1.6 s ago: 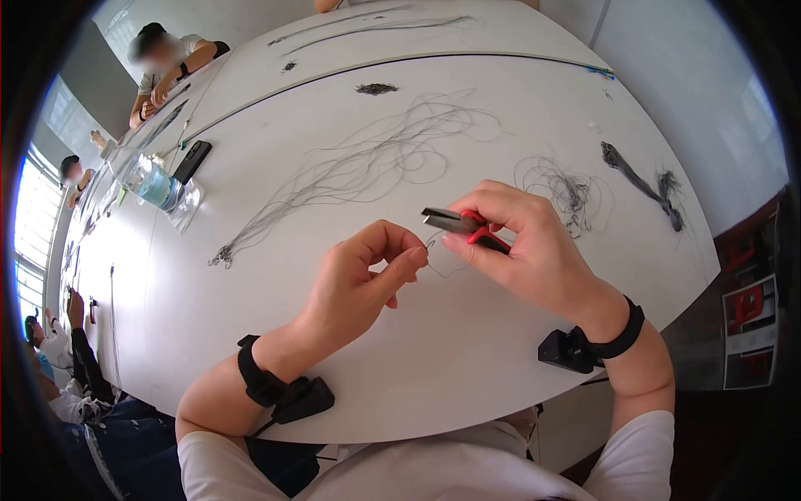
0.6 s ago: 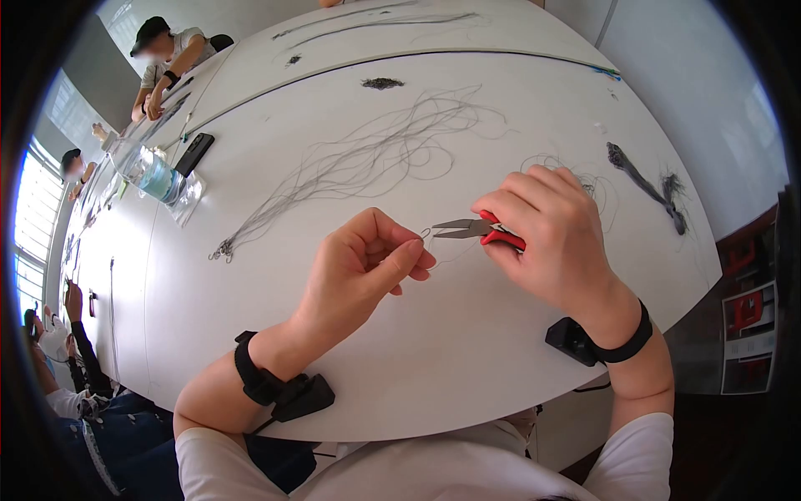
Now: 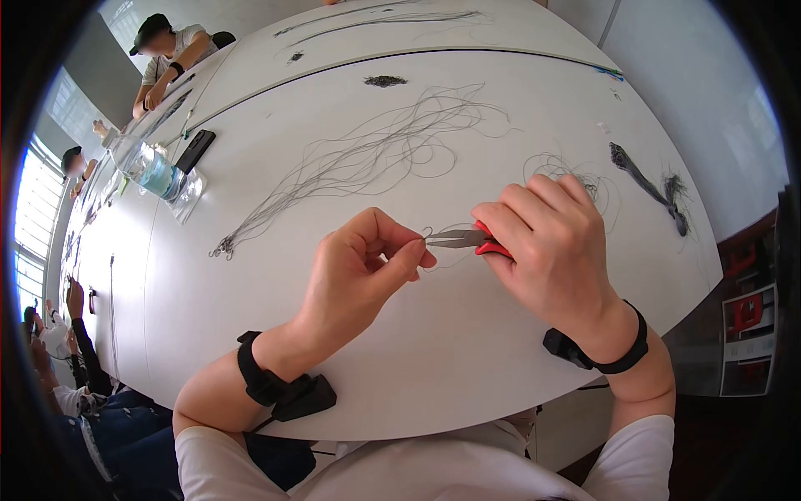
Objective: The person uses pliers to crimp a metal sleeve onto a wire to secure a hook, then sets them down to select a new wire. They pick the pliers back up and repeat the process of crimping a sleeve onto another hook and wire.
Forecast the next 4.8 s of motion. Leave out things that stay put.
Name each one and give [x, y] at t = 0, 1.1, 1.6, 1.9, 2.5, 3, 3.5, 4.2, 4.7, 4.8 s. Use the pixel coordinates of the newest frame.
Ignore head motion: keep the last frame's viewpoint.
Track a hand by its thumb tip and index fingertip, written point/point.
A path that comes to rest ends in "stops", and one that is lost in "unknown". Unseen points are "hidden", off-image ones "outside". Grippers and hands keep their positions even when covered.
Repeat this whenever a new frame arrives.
red-handled pliers: [477, 238] hidden [478, 240] [481, 239] [484, 229] [482, 237] [480, 237] [486, 225] stops
fishhook with wire leader: [427, 235] [427, 234] [427, 236] [430, 236] [433, 231] [429, 238] [427, 235] [436, 222] stops
left hand: [419, 243]/[411, 247] [419, 246]/[417, 249] [423, 247]/[418, 252] [424, 248]/[420, 252] [355, 197]/[377, 232] [417, 242]/[428, 262] [412, 249]/[413, 264] [414, 226]/[431, 253] [398, 233]/[410, 273] [387, 214]/[417, 204]

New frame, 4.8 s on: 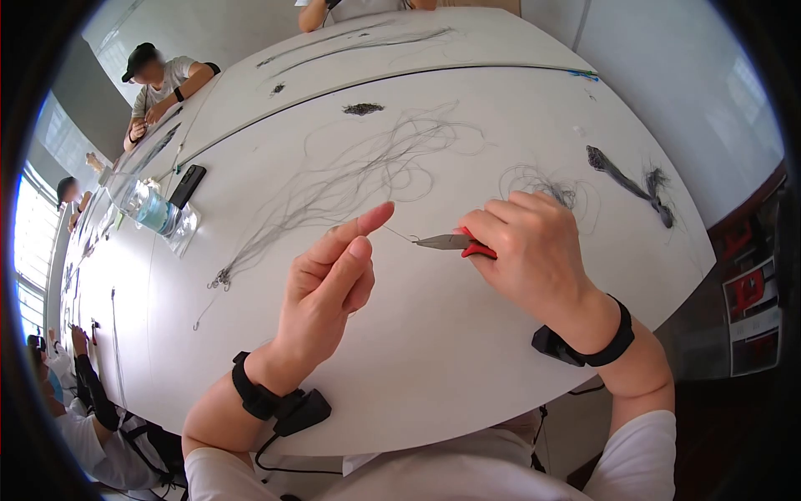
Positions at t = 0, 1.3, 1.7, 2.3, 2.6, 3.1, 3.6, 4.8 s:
red-handled pliers: [463, 243] [492, 207] [519, 175] [551, 142] [526, 175] [477, 237] [465, 241] [459, 249]
fishhook with wire leader: [413, 239] [444, 202] [472, 168] [525, 130] [477, 179] [434, 260] [427, 251] [427, 267]
left hand: [365, 242]/[393, 230] [358, 231]/[399, 236] outside/[382, 443] outside [401, 363]/[396, 316] [416, 263]/[414, 255] [413, 256]/[407, 257] [412, 274]/[410, 266]
right hand: [476, 246]/[478, 237] [494, 218]/[500, 209] [521, 180]/[529, 173] [556, 151]/[564, 148] [522, 174]/[531, 165] [480, 222]/[482, 216] [444, 259]/[445, 254] [440, 266]/[448, 271]

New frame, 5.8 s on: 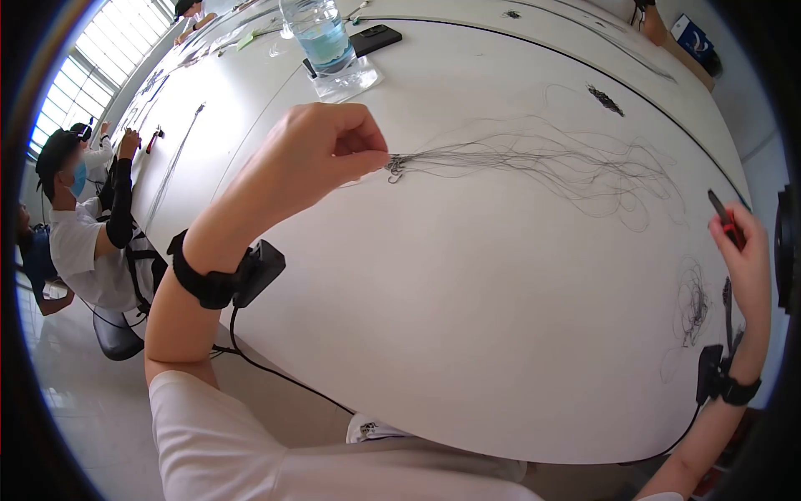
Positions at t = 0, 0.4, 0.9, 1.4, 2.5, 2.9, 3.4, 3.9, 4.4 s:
red-handled pliers: [727, 222] [676, 156] [692, 172] [637, 190] [607, 253] [603, 253] [604, 250] [602, 250] [596, 255]
fishhook with wire leader: [393, 157] [404, 158] [366, 161] [366, 161] hidden hidden hidden hidden hidden
fishhook with wire leader: [321, 195] [321, 195] [321, 195] [338, 179] [571, 262] [567, 264] stops
left hand: [379, 158]/[370, 160] [387, 157]/[379, 158] [302, 181]/[296, 181] [320, 184]/[311, 182] [576, 245]/[562, 243] [575, 247]/[561, 243] [576, 243]/[562, 241] [555, 262]/[547, 252] [562, 259]/[539, 260]
right hand: [712, 225]/[722, 236] [669, 162]/[676, 161] [690, 175]/[689, 141] [630, 195]/[619, 159] [595, 268]/[590, 268] [592, 270]/[587, 270] [587, 271]/[587, 271] [588, 266]/[584, 271] [583, 271]/[584, 264]

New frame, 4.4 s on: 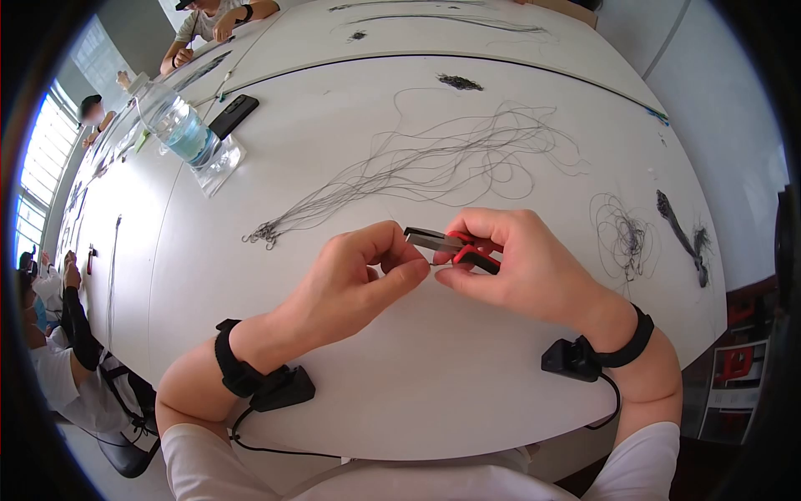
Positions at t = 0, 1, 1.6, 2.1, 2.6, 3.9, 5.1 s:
red-handled pliers: [457, 247] [458, 243] [458, 244] [530, 134] [583, 103] [642, 265] [647, 277]
fishhook with wire leader: [433, 264] [433, 258] [431, 260] [309, 206] [297, 228] hidden hidden
left hand: [422, 265]/[406, 272] [418, 265]/[405, 262] [422, 271]/[390, 265] [295, 213]/[289, 211] [261, 224]/[257, 224] [474, 300]/[500, 270] [515, 396]/[549, 374]
right hand: [446, 268]/[450, 259] [447, 263]/[450, 255] [448, 263]/[448, 257] [520, 154]/[527, 148] [591, 122]/[592, 113] [646, 275]/[650, 271] [647, 289]/[646, 278]

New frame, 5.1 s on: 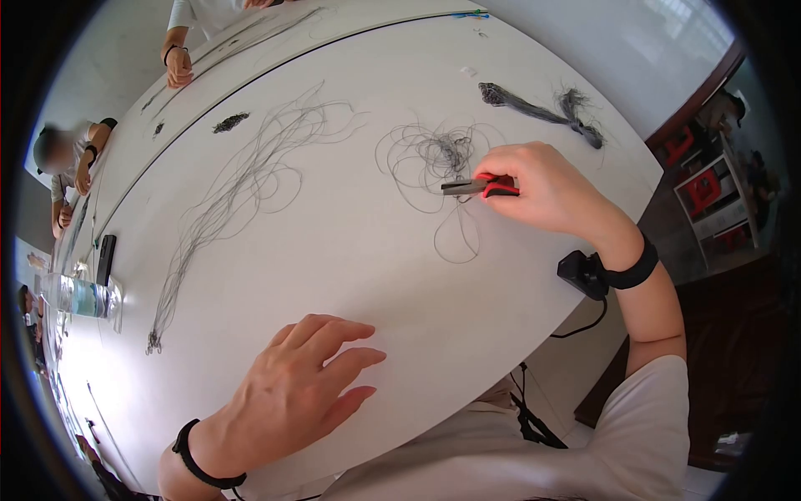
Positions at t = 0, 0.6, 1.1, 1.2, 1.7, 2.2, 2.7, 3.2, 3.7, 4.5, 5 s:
red-handled pliers: [484, 187] [477, 179] [437, 220] [424, 223] [409, 220] [399, 221] [420, 199] [431, 174] [281, 192] [368, 139] [304, 262]
fishhook with wire leader: hidden hidden [424, 252] [411, 255] [395, 257] [392, 260] [214, 218] hidden [205, 335] [255, 279] [259, 289]
tangled bunch of hooked wires: [441, 160] [439, 158] [416, 199] [410, 199] [411, 201] [408, 203] [407, 223] [412, 209] [395, 211] [395, 211] hidden
left hand: [360, 394]/[375, 363] [354, 392]/[368, 366] [376, 322]/[379, 306] [380, 299]/[380, 284] [378, 273]/[372, 260] [376, 272]/[370, 269] [194, 230]/[200, 227] unknown
right hand: [492, 200]/[486, 188] [481, 190]/[487, 180] [436, 252]/[447, 247] [427, 256]/[434, 252] [409, 256]/[420, 254] [397, 259]/[406, 261] [413, 226]/[407, 224] [431, 204]/[431, 203] [279, 220]/[289, 209] [367, 176]/[334, 141] [324, 246]/[303, 244]

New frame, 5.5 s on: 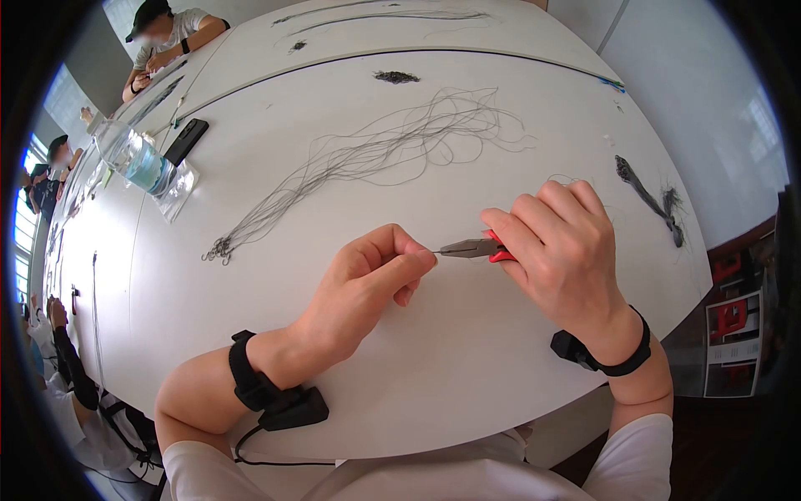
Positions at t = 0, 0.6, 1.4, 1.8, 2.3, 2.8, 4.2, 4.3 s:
fishhook with wire leader: [437, 253] [438, 256] [441, 254] [437, 235] [440, 237] [439, 239] [433, 261] [433, 262]
left hand: [427, 255]/[418, 266] [429, 259]/[419, 272] [435, 259]/[426, 263] [426, 244]/[415, 248] [428, 243]/[421, 253] [428, 243]/[423, 253] [422, 272]/[413, 279] [424, 273]/[415, 281]
right hand: [508, 231]/[510, 231] [512, 234]/[514, 235] [515, 232]/[517, 237] [507, 237]/[513, 223] [504, 243]/[511, 229] [502, 240]/[513, 236] [497, 261]/[500, 249] [496, 263]/[501, 252]

